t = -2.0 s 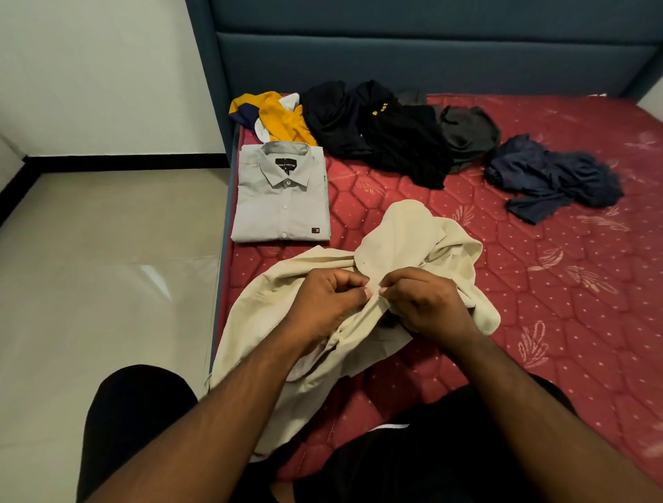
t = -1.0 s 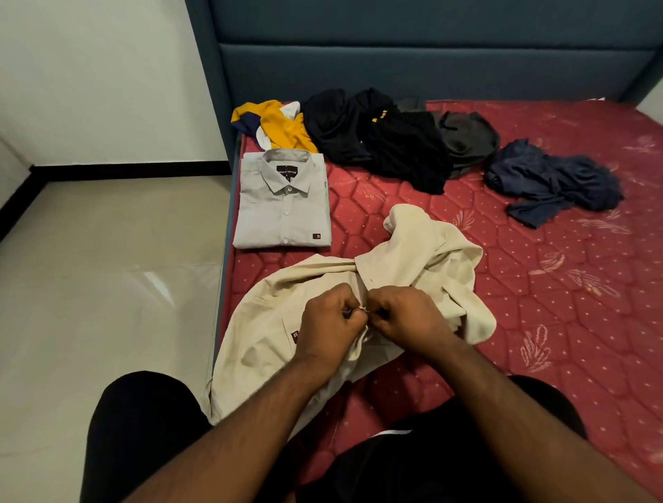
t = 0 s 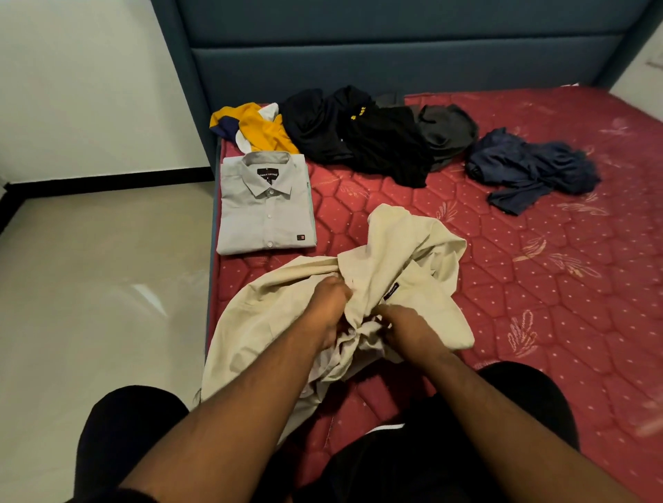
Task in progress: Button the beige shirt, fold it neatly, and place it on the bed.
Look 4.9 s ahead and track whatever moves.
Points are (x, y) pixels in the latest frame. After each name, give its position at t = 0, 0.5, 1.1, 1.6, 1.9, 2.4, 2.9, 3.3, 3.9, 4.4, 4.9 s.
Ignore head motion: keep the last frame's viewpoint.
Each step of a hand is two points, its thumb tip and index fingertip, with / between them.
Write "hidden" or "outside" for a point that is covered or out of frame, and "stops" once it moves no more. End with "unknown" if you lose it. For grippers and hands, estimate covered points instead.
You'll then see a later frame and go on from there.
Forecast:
beige button-up shirt: (352, 301) (352, 319) (344, 331) (344, 336) (343, 342) (332, 295) (329, 300) (338, 323) (343, 340) (349, 323) (344, 324)
left hand: (349, 300)/(360, 293) (348, 301)/(353, 300) (349, 310)/(351, 303) (353, 322)/(354, 312) (355, 322)/(358, 319) (354, 333)/(359, 326) (348, 325)/(350, 327) (321, 313)/(323, 312) (361, 299)/(353, 307) (345, 293)/(354, 291) (348, 287)/(355, 286)
right hand: (378, 330)/(371, 319) (380, 293)/(374, 295) (362, 317)/(358, 314) (361, 311)/(360, 316) (363, 320)/(364, 321) (357, 329)/(363, 325) (357, 326)/(363, 324) (361, 324)/(351, 301) (367, 323)/(364, 320) (381, 317)/(368, 305) (368, 289)/(365, 294)

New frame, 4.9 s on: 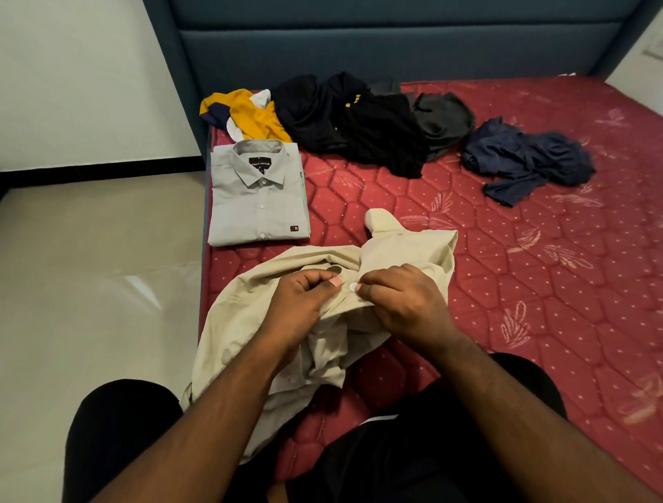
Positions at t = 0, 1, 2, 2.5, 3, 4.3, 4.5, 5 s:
beige button-up shirt: (337, 316) (330, 282) (326, 298) (349, 312) (335, 289) outside (362, 188) (349, 228)
left hand: (341, 279)/(348, 278) (348, 305)/(351, 295) (345, 329)/(344, 322) (339, 288)/(339, 280) (299, 233)/(276, 202) outside (261, 279)/(261, 251) (289, 269)/(294, 269)
right hand: (361, 281)/(358, 286) (359, 308)/(352, 299) (403, 312)/(408, 307) (384, 318)/(380, 300) (466, 263)/(469, 243) outside (462, 283)/(453, 276) (414, 290)/(406, 285)

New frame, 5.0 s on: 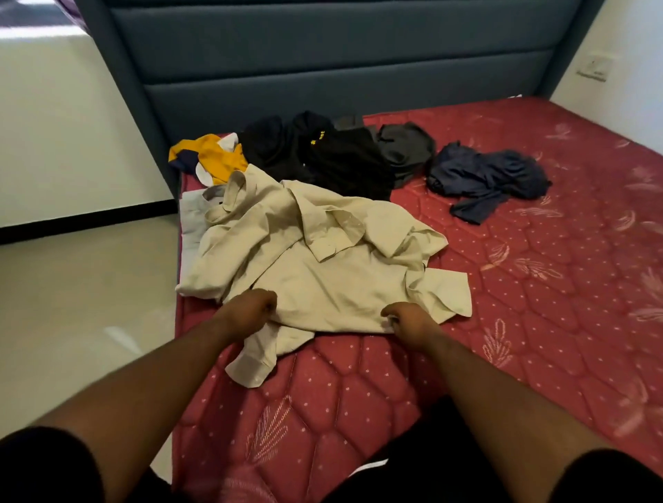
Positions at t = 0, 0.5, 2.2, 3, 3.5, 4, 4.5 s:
beige button-up shirt: (321, 264) (313, 248) outside (332, 271) (337, 301) (334, 286) (387, 284)
left hand: (263, 314)/(269, 313) (237, 274)/(239, 275) outside (316, 353)/(333, 327) (309, 412)/(294, 366) (395, 322)/(390, 315) (401, 234)/(398, 224)
right hand: (392, 321)/(384, 316) (435, 265)/(431, 258) outside (484, 323)/(483, 321) (510, 346)/(505, 333) (482, 321)/(473, 321) (470, 289)/(477, 289)

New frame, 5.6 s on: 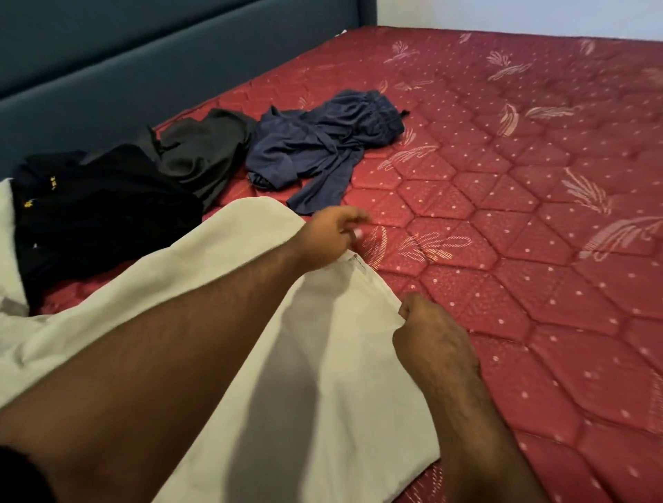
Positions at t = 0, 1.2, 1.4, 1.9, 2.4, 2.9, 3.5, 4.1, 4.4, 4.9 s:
beige button-up shirt: (269, 363) outside outside outside (56, 499) (130, 485) outside (107, 490) outside outside
left hand: (353, 236)/(368, 222) outside outside outside outside outside outside outside outside outside
right hand: (415, 325)/(400, 309) outside outside outside/(331, 438) (471, 382)/(467, 359) outside/(315, 429) outside/(331, 457) outside/(265, 440) outside/(311, 472) (465, 493)/outside

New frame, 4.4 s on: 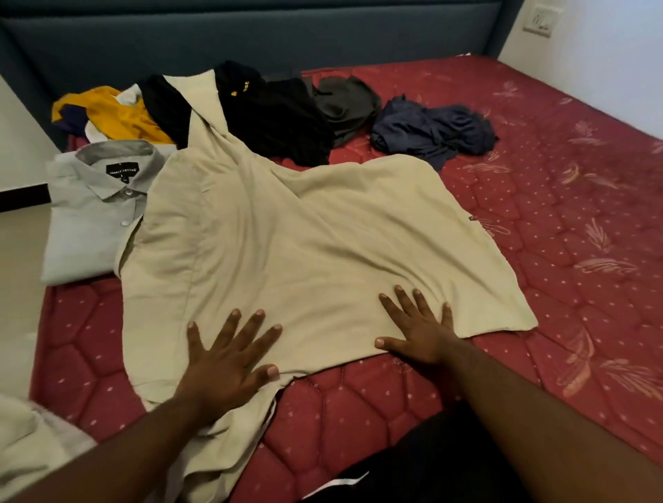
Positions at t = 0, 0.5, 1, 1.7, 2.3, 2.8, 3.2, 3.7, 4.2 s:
beige button-up shirt: (290, 264) (284, 274) (262, 305) (291, 250) (308, 250) (298, 249) (306, 240) (322, 245) (311, 244)
left hand: (271, 365)/(272, 328) (132, 336)/(124, 355) (102, 392)/(51, 374) (271, 185)/(274, 173) (322, 206)/(322, 191) (369, 288)/(369, 260) (388, 268)/(378, 254) (414, 256)/(403, 224) (313, 203)/(304, 196)
right hand: (376, 341)/(383, 294) (465, 322)/(464, 329) (481, 322)/(508, 310) (373, 180)/(368, 165) (343, 210)/(349, 196) (446, 245)/(460, 233) (482, 238)/(478, 233) (432, 237)/(429, 226) (341, 221)/(340, 202)

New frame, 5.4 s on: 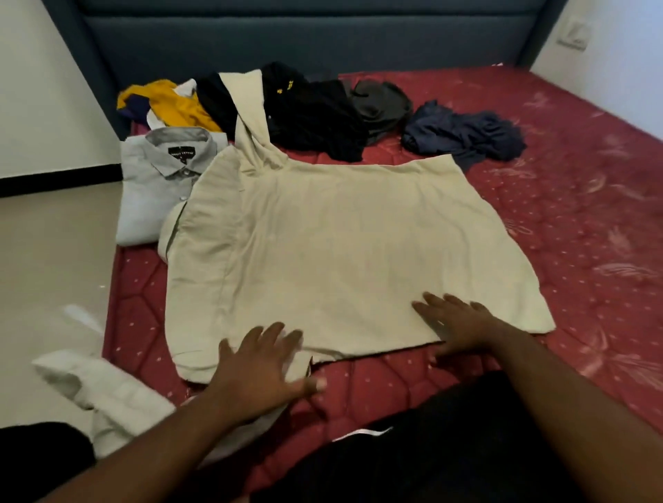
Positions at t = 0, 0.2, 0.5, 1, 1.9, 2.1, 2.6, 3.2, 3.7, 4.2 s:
beige button-up shirt: (326, 259) (329, 257) (328, 218) (317, 213) (312, 211) (317, 213) (331, 251) (332, 287) (316, 303) (317, 299)
left hand: (323, 384)/(305, 326) (257, 378)/(267, 347) (260, 224)/(269, 206) (214, 277)/(162, 247) (185, 268)/(166, 279) (193, 257)/(193, 261) (181, 317)/(182, 319) (175, 368)/(162, 369) (128, 400)/(125, 415) (281, 343)/(281, 318)
right hand: (428, 353)/(417, 300) (441, 319)/(434, 315) (434, 222)/(430, 221) (388, 252)/(390, 244) (357, 262)/(361, 257) (412, 250)/(411, 264) (476, 349)/(480, 332) (332, 358)/(337, 357) (336, 363)/(337, 368) (408, 383)/(413, 351)

